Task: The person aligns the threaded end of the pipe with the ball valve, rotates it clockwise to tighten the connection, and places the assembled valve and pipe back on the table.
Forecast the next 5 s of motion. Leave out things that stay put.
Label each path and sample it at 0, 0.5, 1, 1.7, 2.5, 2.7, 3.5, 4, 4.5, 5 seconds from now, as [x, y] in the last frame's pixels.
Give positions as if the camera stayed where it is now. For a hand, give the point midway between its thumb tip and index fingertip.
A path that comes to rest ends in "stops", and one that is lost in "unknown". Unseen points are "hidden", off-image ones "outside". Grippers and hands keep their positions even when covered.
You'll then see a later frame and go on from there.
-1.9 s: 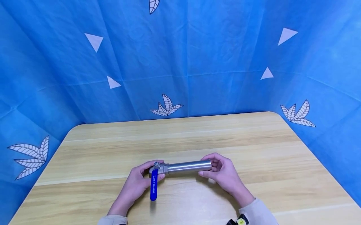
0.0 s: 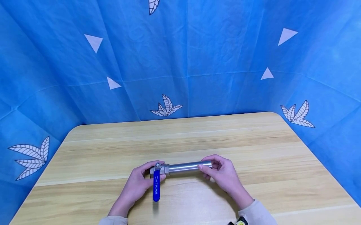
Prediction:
right hand: [199, 165] [199, 166] [198, 168] [197, 168] [198, 165] [197, 166] [196, 174] [195, 171] stops

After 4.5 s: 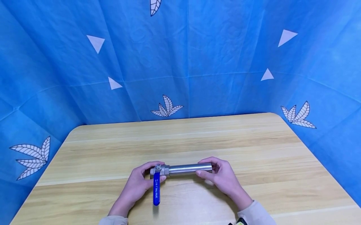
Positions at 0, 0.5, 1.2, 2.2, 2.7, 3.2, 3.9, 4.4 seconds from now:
steel ball valve with blue handle: [159, 173] [159, 173] [158, 172] [159, 172] [161, 168] [164, 167] stops
threaded steel pipe: [191, 168] [191, 170] [190, 169] [191, 169] [192, 165] [193, 167] [193, 162] [193, 161]
right hand: [196, 169] [195, 170] [196, 172] [196, 171] [197, 166] [199, 168] [203, 163] [206, 160]

